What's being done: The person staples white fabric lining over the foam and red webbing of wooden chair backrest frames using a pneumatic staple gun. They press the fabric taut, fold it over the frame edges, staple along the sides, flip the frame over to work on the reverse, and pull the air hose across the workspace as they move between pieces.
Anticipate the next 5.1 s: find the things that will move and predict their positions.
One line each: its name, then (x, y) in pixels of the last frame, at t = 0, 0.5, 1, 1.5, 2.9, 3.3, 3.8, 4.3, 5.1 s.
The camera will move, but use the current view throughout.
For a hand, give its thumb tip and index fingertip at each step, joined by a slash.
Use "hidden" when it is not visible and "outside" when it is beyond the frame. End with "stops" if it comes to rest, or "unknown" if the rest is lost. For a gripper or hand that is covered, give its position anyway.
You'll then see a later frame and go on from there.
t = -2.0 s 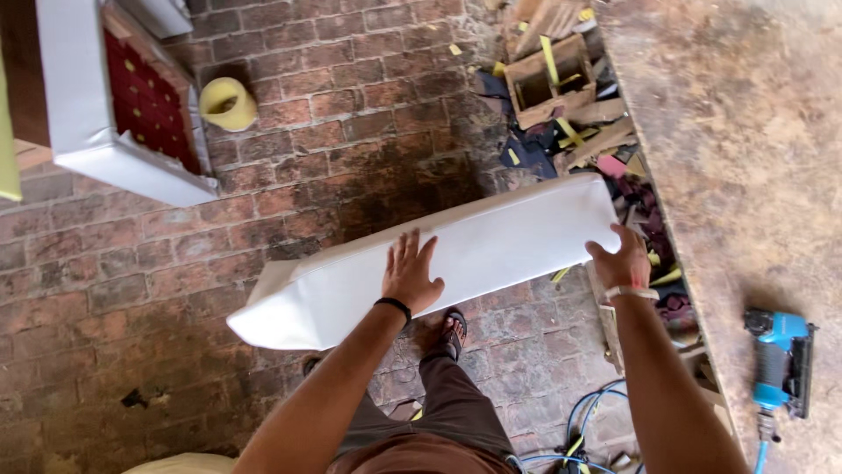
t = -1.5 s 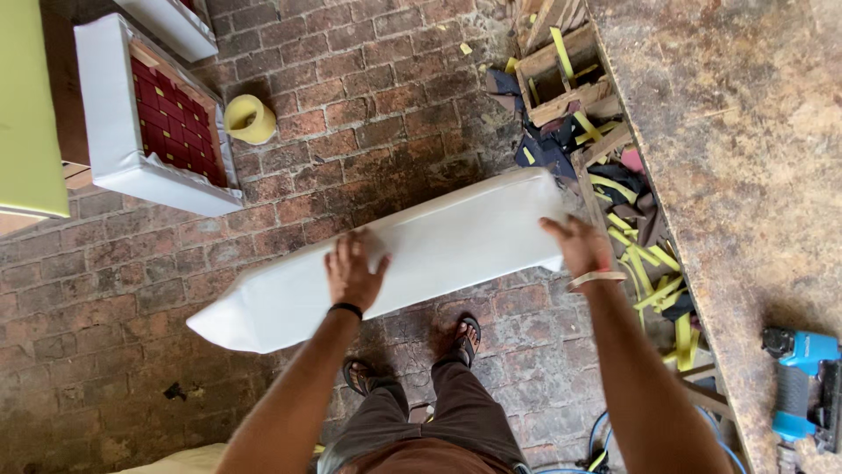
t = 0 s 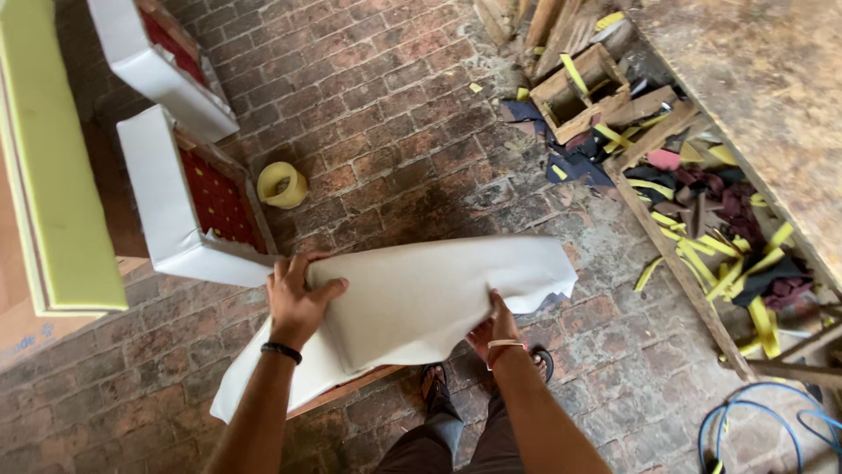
wooden backrest frame covered in white fabric: (401, 313) (392, 326) (408, 256) (474, 192) (403, 281) (421, 244) (485, 204) (480, 201) (485, 211)
left hand: (344, 285)/(324, 257) (256, 336)/(251, 323) (229, 343)/(223, 336) (383, 326)/(343, 308) (275, 297)/(297, 284) (252, 301)/(283, 288) (398, 286)/(359, 261) (423, 298)/(423, 283) (449, 306)/(438, 299)
right hand: (495, 288)/(476, 305) (466, 275)/(454, 277) (419, 237)/(422, 234) (432, 248)/(442, 238) (462, 218)/(465, 228) (472, 221)/(483, 223) (500, 212)/(506, 215) (465, 294)/(457, 268) (462, 297)/(465, 293)

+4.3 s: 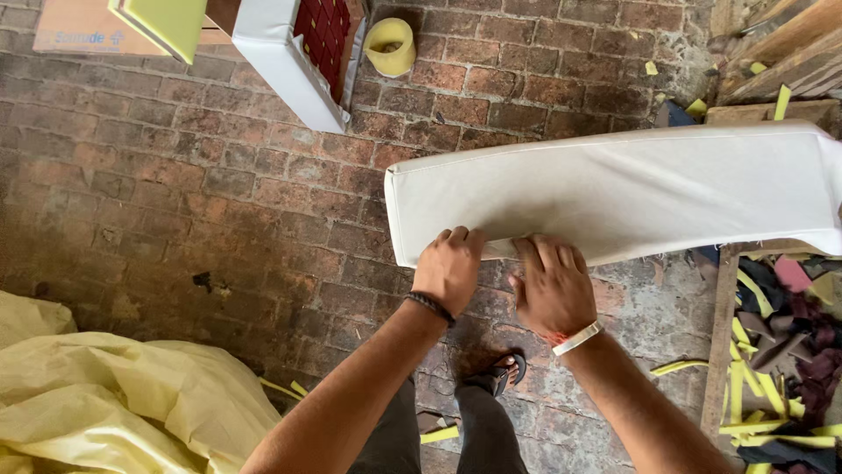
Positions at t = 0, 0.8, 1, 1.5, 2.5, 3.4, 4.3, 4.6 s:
wooden backrest frame covered in white fabric: (605, 191) (603, 206) (611, 218) (613, 209) (594, 217) (574, 219) (571, 209) (551, 208)
blue pneumatic staple gun: hidden hidden hidden hidden hidden (462, 311) (447, 295) (442, 288)
left hand: (466, 250)/(475, 236) (488, 276)/(481, 261) (499, 166)/(493, 170) (503, 267)/(527, 219) (468, 251)/(499, 204) (476, 250)/(502, 213) (427, 244)/(439, 205) (407, 278)/(435, 204)
right hand: (513, 277)/(524, 245) (506, 278)/(513, 275) (505, 280)/(513, 274) (495, 265)/(508, 274) unknown

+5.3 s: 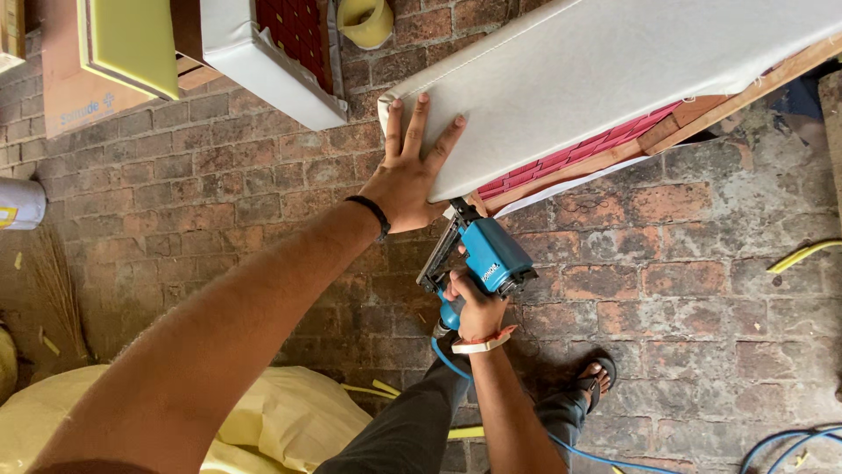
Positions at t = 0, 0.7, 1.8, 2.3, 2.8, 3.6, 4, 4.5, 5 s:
wooden backrest frame covered in white fabric: (599, 92) (609, 89) (639, 79) (650, 43) (670, 22) (663, 37) (686, 56) (690, 51) (673, 18)
blue pneumatic staple gun: (474, 263) (503, 261) outside outside hidden hidden hidden hidden outside
left hand: (444, 207)/(463, 121) (442, 204)/(458, 118) (607, 178)/(643, 77) (684, 106)/(691, 90) (698, 88)/(705, 83) (694, 103)/(693, 108) (531, 42)/(521, 54) (770, 80)/(805, 2) (728, 70)/outside
right hand: (456, 277)/(463, 257) (498, 258)/(475, 239) outside outside (730, 95)/(756, 49) (754, 93)/(759, 81) (761, 116)/(775, 106) (746, 130)/(772, 119) (742, 74)/(756, 75)

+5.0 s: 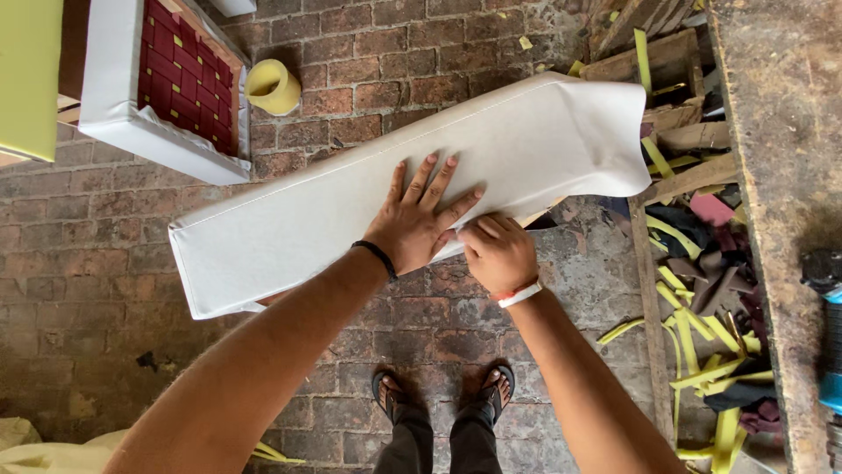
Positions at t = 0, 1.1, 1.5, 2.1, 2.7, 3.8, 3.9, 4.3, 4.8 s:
wooden backrest frame covered in white fabric: (414, 191) (421, 198) (426, 192) (432, 187) (445, 180) (422, 181) (424, 179) (426, 181) (405, 215)
blue pneumatic staple gun: (828, 329) (561, 294) (541, 272) (487, 285) (417, 304) (369, 312) (370, 311) (452, 337) (535, 464)
left hand: (454, 232)/(479, 190) (427, 227)/(471, 188) (420, 220)/(469, 188) (423, 221)/(470, 189) (369, 262)/(394, 207) (357, 256)/(365, 213) (348, 249)/(367, 212) (351, 260)/(368, 216) (353, 285)/(372, 227)
right hand: (467, 234)/(472, 238) (580, 271)/(546, 259) (544, 254)/(533, 259) (486, 261)/(468, 262) (424, 282)/(406, 288) (387, 289)/(382, 299) (391, 288)/(380, 296) (475, 312)/(453, 319) (545, 402)/(530, 399)

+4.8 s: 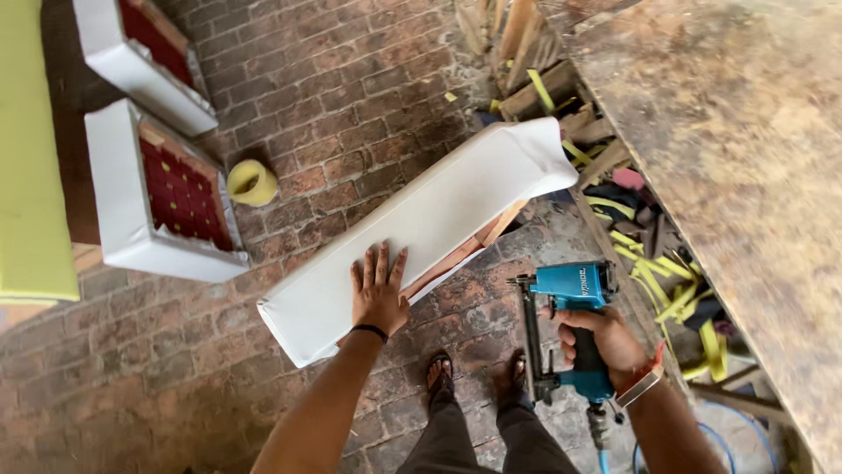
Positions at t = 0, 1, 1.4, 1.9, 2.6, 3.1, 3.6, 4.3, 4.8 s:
wooden backrest frame covered in white fabric: (421, 237) (417, 233) (417, 233) (417, 233) (388, 205) (355, 188) (302, 225) (315, 276) (344, 267)
blue pneumatic staple gun: (568, 329) (750, 336) (756, 237) (693, 217) hidden hidden hidden hidden hidden
left hand: (399, 300)/(401, 253) (477, 324)/(476, 304) (485, 327)/(474, 312) (383, 375)/(376, 362) (264, 363)/(275, 353) (277, 380)/(285, 370) (252, 383)/(282, 373) (260, 350)/(274, 341) (316, 309)/(328, 308)
right hand: (561, 311)/(552, 317) (708, 341)/(739, 302) (712, 253)/(747, 221) (519, 252)/(520, 239) (310, 264)/(321, 272) (288, 236)/(299, 241) (287, 208)/(300, 225) (390, 170)/(373, 175) (408, 145)/(412, 148)

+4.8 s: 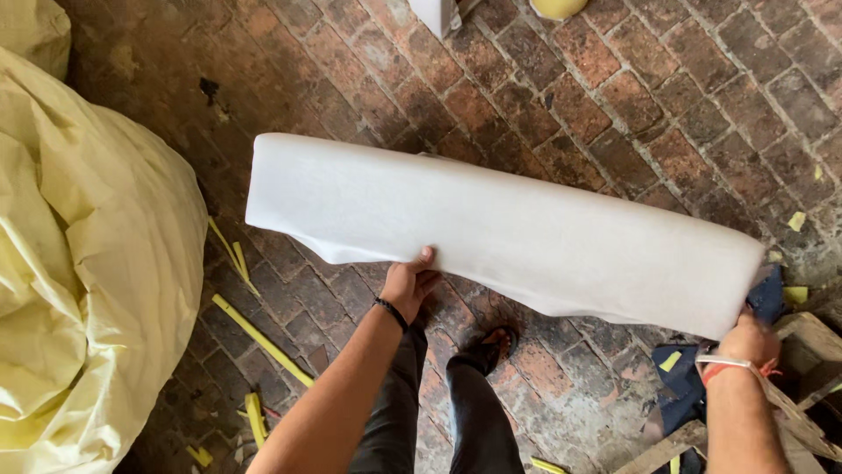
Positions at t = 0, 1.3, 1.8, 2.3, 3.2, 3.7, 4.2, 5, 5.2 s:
wooden backrest frame covered in white fabric: (500, 237) (492, 235) (508, 248) (486, 262) (486, 262) (486, 262) (493, 258) (491, 257) (484, 266)
blue pneumatic staple gun: hidden hidden hidden hidden outside outside (494, 301) (461, 339) (461, 339)
left hand: (431, 242)/(438, 248) (343, 167)/(319, 139) (418, 213)/(398, 165) (521, 359)/(590, 354) outside (409, 377)/(423, 349) (471, 279)/(475, 232) (439, 262)/(476, 247) (433, 275)/(452, 267)
right hand: (751, 296)/(740, 293) (420, 218)/(453, 178) (463, 241)/(483, 209) outside outside outside (480, 303)/(490, 273) (515, 294)/(513, 280) (519, 292)/(500, 283)

